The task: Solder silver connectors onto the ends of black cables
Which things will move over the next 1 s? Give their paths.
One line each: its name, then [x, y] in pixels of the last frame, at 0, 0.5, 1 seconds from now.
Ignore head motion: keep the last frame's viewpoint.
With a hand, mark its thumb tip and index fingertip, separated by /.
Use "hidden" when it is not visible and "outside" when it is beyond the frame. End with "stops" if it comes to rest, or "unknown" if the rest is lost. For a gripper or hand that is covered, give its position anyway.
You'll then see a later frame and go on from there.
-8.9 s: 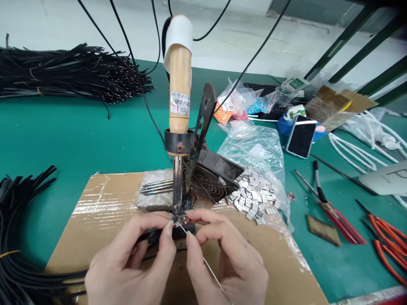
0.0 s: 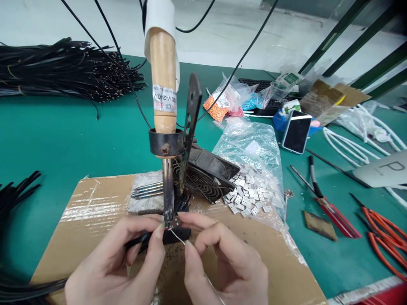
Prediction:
right hand: [188, 249]/[190, 265] [188, 244]/[189, 265] [187, 239]/[187, 261]

